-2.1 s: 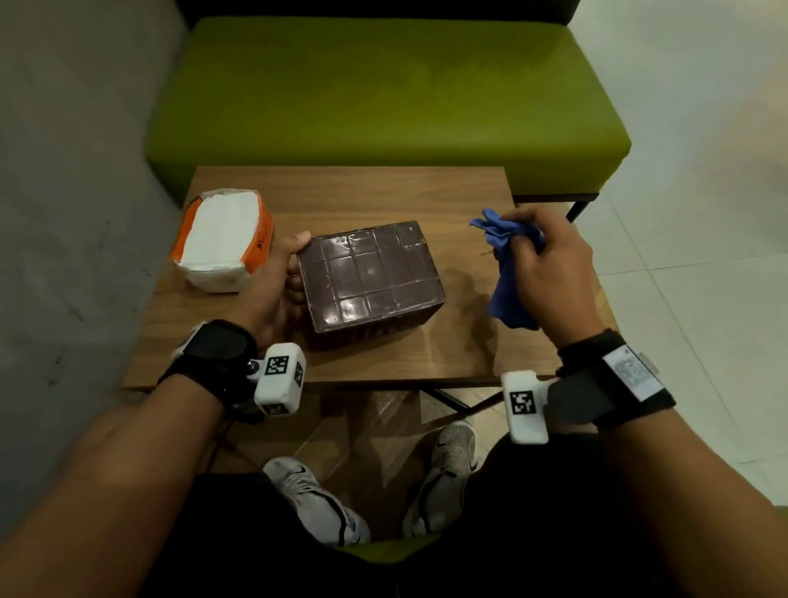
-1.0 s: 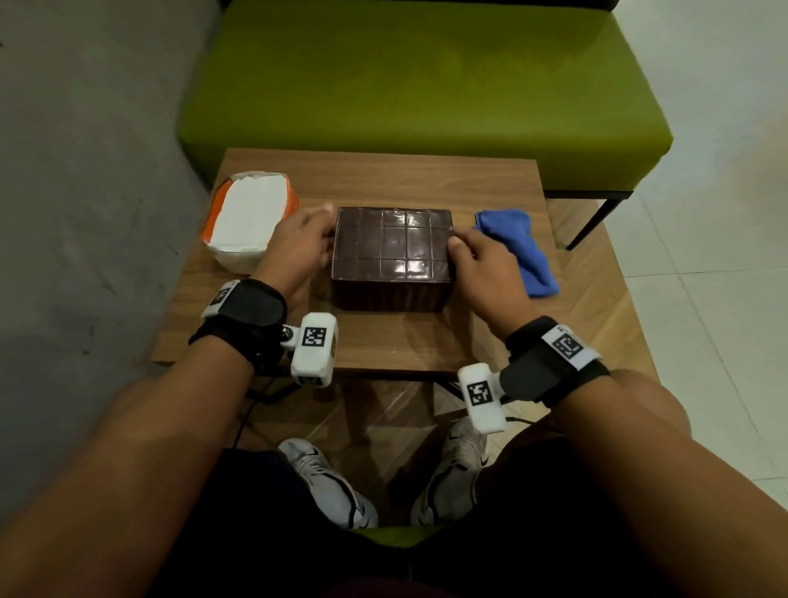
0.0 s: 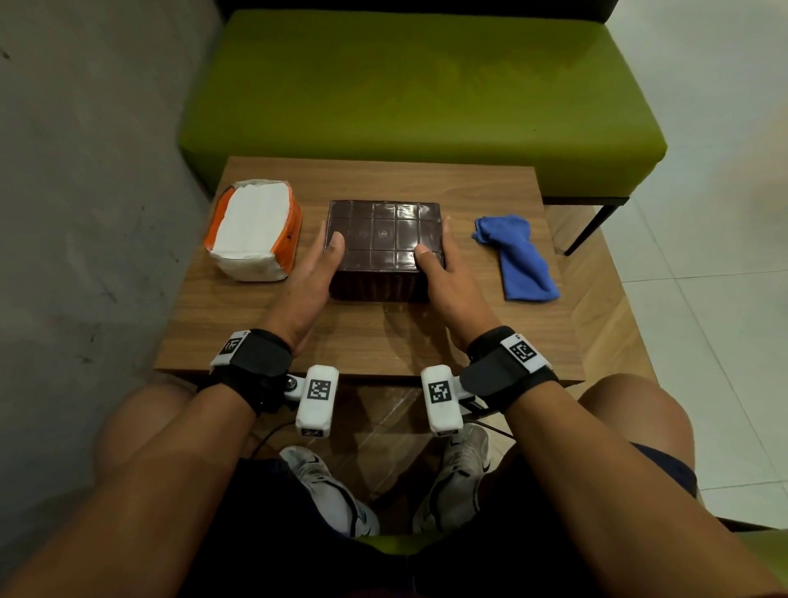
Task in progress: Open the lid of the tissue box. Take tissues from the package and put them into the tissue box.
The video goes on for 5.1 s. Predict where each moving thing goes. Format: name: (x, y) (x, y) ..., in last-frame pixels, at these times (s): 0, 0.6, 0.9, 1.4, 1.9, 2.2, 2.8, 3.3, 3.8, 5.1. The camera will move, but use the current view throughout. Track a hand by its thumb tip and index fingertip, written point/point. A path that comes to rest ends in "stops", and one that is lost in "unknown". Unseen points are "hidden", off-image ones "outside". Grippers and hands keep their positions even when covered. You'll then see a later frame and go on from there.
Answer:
brown tissue box: (382, 277) (385, 275) (390, 249) stops
brown box lid: (384, 235) (387, 234) (378, 224) (391, 219) (404, 274) (397, 335) (390, 326) stops
orange and white tissue package: (254, 228) (254, 228) (254, 228) (254, 228) (254, 228) (254, 228) (254, 228) (254, 228) (256, 239) (254, 246)
left hand: (344, 230)/(335, 216) (349, 233)/(349, 220) (345, 227)/(333, 199) (334, 220)/(345, 214) (342, 272)/(335, 271) (344, 329)/(334, 325) (341, 309)/(327, 312) (258, 210)/(257, 226) (231, 220)/(225, 224) (243, 216)/(238, 219)
right hand: (415, 244)/(444, 215) (414, 243)/(443, 211) (413, 241)/(440, 203) (444, 223)/(450, 202) (467, 256)/(469, 265) (453, 329)/(460, 328) (442, 310)/(455, 314) (318, 250)/(335, 262) (263, 203)/(243, 198) (262, 183)/(254, 178)

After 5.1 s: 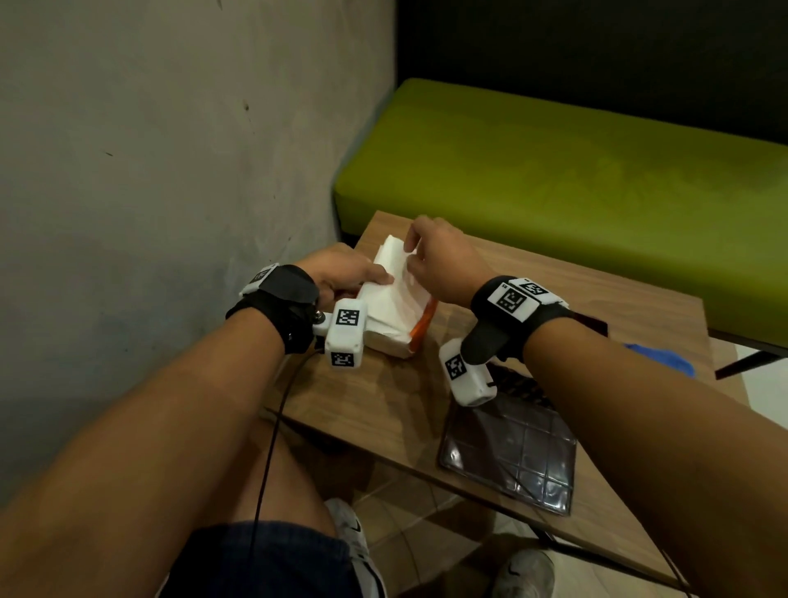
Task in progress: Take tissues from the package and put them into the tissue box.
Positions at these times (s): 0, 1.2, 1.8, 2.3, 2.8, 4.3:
orange and white tissue package: (399, 323) (430, 315) stops
stack of white tissues: (393, 286) (621, 360) (654, 368) (627, 371) (593, 368) (573, 367)
left hand: (389, 283)/(383, 283) (509, 252)/(522, 272) (515, 297)/(535, 292) (510, 306)/(504, 300) (506, 322)/(506, 292) (507, 352)/(511, 329)
right hand: (417, 257)/(410, 250) (581, 255)/(553, 276) (624, 299)/(598, 304) (610, 341)/(631, 337) (594, 341)/(596, 345) (580, 357)/(577, 339)

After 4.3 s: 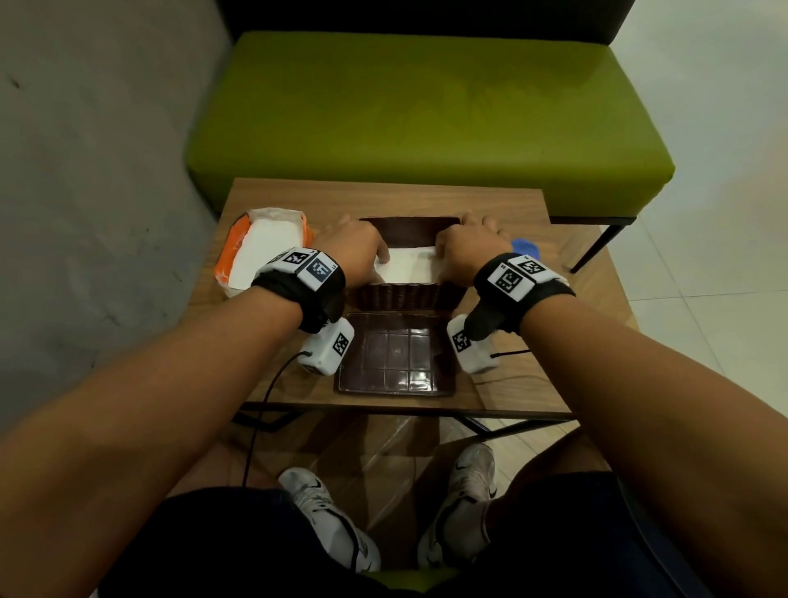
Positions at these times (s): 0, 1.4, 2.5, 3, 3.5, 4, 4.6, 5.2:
orange and white tissue package: (261, 248) (232, 270) (246, 274) stops
stack of white tissues: (408, 264) (391, 265) stops
stack of white tissues: hidden (256, 256) (266, 252) (247, 208) (328, 224) (376, 258) (389, 280) (396, 241)
left hand: (384, 278)/(385, 256) (238, 259)/(232, 257) (266, 259)/(262, 261) (237, 217)/(250, 197) (318, 236)/(327, 207) (373, 266)/(380, 248) (386, 216)/(395, 251) (369, 192)/(380, 233)
right hand: (445, 263)/(442, 249) (272, 250)/(256, 241) (291, 219)/(273, 215) (282, 113)/(273, 174) (398, 125)/(351, 208) (387, 201)/(386, 218) (405, 227)/(405, 218) (415, 222)/(409, 216)

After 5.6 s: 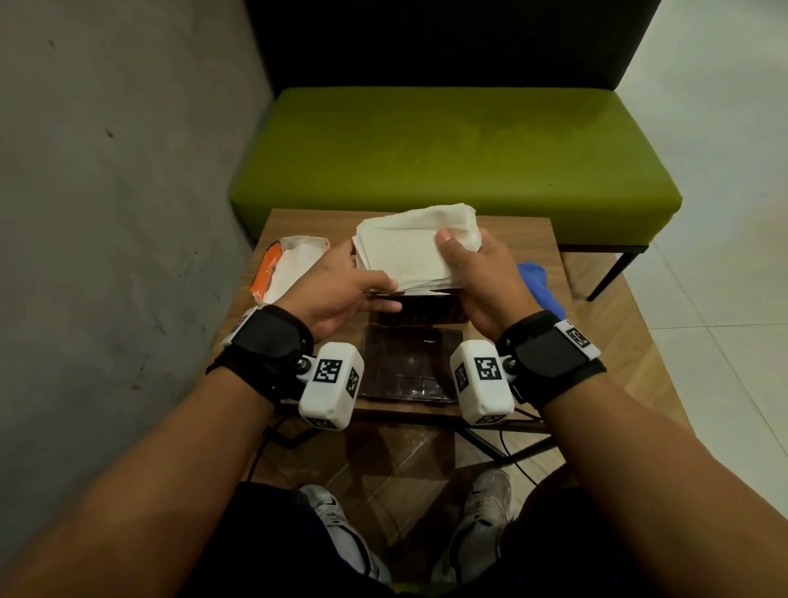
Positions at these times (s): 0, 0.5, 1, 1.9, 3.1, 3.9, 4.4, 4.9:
stack of white tissues: (416, 249) (418, 250) (424, 246) (428, 244) (419, 248) (432, 254) stops
left hand: (397, 284)/(390, 246) (396, 281)/(374, 204) (389, 263)/(371, 244) (392, 249)/(389, 266) (378, 240)/(383, 241) (401, 257)/(398, 249) (409, 286)/(410, 239) (408, 274)/(398, 236)
right hand: (439, 236)/(439, 233) (455, 221)/(440, 232) (477, 220)/(450, 225) (462, 220)/(452, 228) (475, 213)/(446, 226) (448, 237)/(456, 227) (461, 229)/(460, 230) (463, 218)/(462, 218)

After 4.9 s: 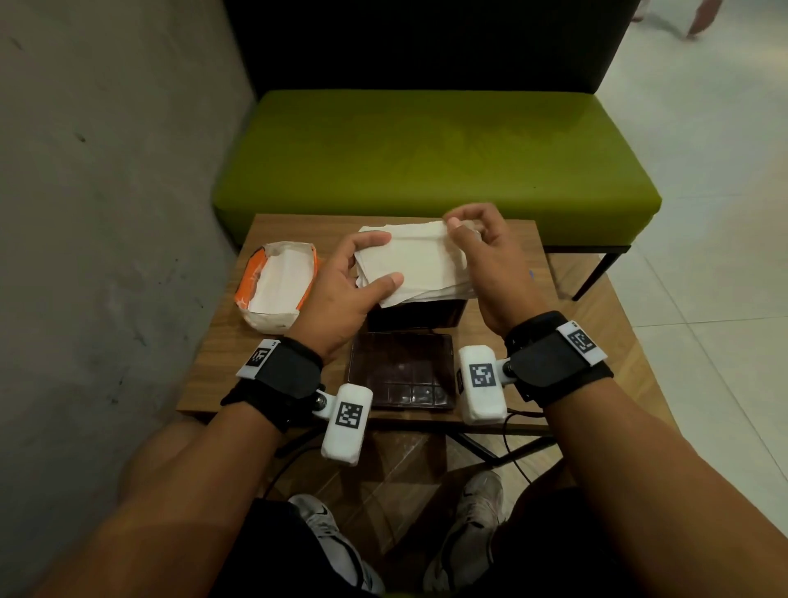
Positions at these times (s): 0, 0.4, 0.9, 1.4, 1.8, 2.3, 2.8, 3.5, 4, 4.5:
stack of white tissues: (415, 261) (413, 261) (414, 258) (409, 248) (411, 259) (410, 249) (410, 248) (411, 246) (408, 246) (411, 255)
left hand: (396, 280)/(385, 242) (397, 287)/(386, 237) (384, 267)/(381, 221) (373, 264)/(389, 233) (391, 260)/(392, 240) (383, 273)/(391, 236) (383, 274)/(390, 230) (392, 290)/(390, 221) (384, 256)/(385, 226) (390, 295)/(387, 226)
right hand: (450, 222)/(449, 223) (454, 223)/(456, 224) (460, 230)/(456, 222) (445, 236)/(442, 212) (448, 248)/(435, 225) (447, 239)/(431, 221) (448, 236)/(436, 211) (442, 250)/(444, 199) (448, 249)/(443, 210) (450, 257)/(446, 225)

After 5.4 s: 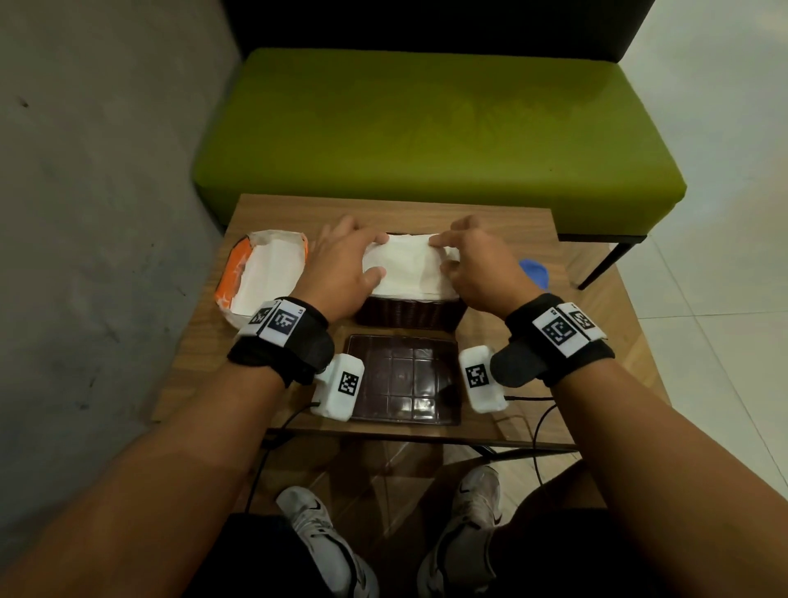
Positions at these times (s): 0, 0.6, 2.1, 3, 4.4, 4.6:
orange and white tissue package: (262, 274) (262, 274) (262, 274) (263, 291) (259, 300) (262, 307)
stack of white tissues: (409, 266) (408, 274) (372, 280) stops
stack of white tissues: (268, 274) (268, 274) (268, 274) (255, 274) (224, 254) (196, 244)
left hand: (381, 269)/(384, 240) (387, 300)/(381, 262) (243, 276)/(235, 269) (275, 288)/(254, 275) (247, 274)/(237, 261) (225, 256)/(213, 239)
right hand: (449, 263)/(433, 246) (456, 267)/(439, 243) (310, 250)/(306, 257) (282, 275)/(271, 253) (286, 256)/(281, 254) (280, 287)/(281, 273)

